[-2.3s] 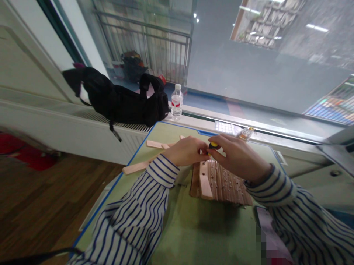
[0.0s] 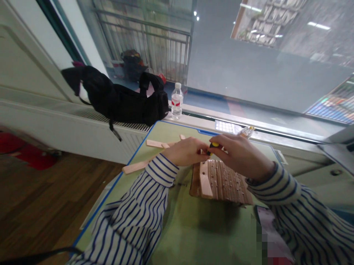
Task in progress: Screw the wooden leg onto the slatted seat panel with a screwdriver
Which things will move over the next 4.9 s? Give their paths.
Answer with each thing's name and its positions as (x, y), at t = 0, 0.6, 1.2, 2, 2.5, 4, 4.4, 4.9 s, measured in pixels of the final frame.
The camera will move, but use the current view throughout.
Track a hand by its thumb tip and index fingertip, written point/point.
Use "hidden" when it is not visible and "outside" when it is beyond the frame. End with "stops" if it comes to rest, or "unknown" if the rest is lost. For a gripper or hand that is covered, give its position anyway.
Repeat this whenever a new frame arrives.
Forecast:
right hand: (210, 149)/(212, 148) (210, 150)/(209, 145) (209, 147)/(210, 146) (210, 148)/(209, 146) (209, 149)/(208, 146) (210, 147)/(209, 145) (209, 145)/(210, 143) (209, 147)/(205, 145)

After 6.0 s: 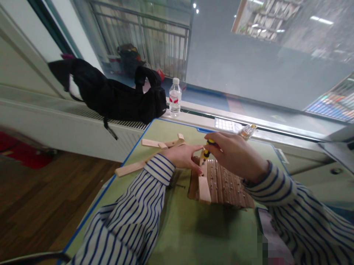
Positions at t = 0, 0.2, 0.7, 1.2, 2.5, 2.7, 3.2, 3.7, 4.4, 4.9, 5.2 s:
right hand: (208, 146)/(205, 141) (207, 145)/(205, 141) (208, 145)/(205, 141) (206, 144)/(204, 140) (208, 156)/(201, 146) (211, 154)/(206, 146) (209, 153)/(204, 142) (210, 153)/(204, 143) (208, 153)/(201, 140) (209, 155)/(206, 145) (207, 157)/(205, 144)

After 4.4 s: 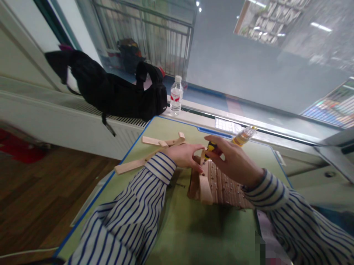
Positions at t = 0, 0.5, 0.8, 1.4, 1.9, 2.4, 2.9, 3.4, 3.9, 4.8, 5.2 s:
right hand: (211, 153)/(204, 140) (212, 155)/(209, 145) (210, 157)/(208, 144) (212, 155)/(206, 141) (210, 155)/(208, 140) stops

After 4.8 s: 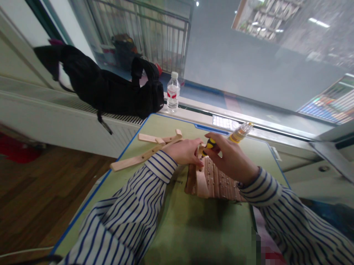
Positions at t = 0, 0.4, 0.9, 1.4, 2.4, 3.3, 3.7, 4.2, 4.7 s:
left hand: (204, 166)/(201, 152) (205, 167)/(202, 151) (205, 166)/(202, 151) (204, 166)/(202, 152) (209, 156)/(207, 152) (200, 156)/(201, 151) (199, 154)/(201, 153) (202, 148)/(202, 151) (202, 149)/(203, 148)

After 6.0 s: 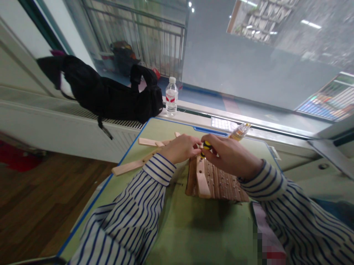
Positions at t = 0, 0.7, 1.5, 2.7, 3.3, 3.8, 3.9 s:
yellow and black screwdriver: (205, 148) (208, 147) (209, 149) (212, 145) (209, 146) stops
left hand: (200, 150)/(201, 150) (203, 158)/(204, 156) (208, 159)/(205, 157) (208, 154)/(209, 153) (208, 155)/(207, 155) stops
right hand: (207, 152)/(203, 146) (207, 149)/(206, 144) (211, 150)/(211, 151) stops

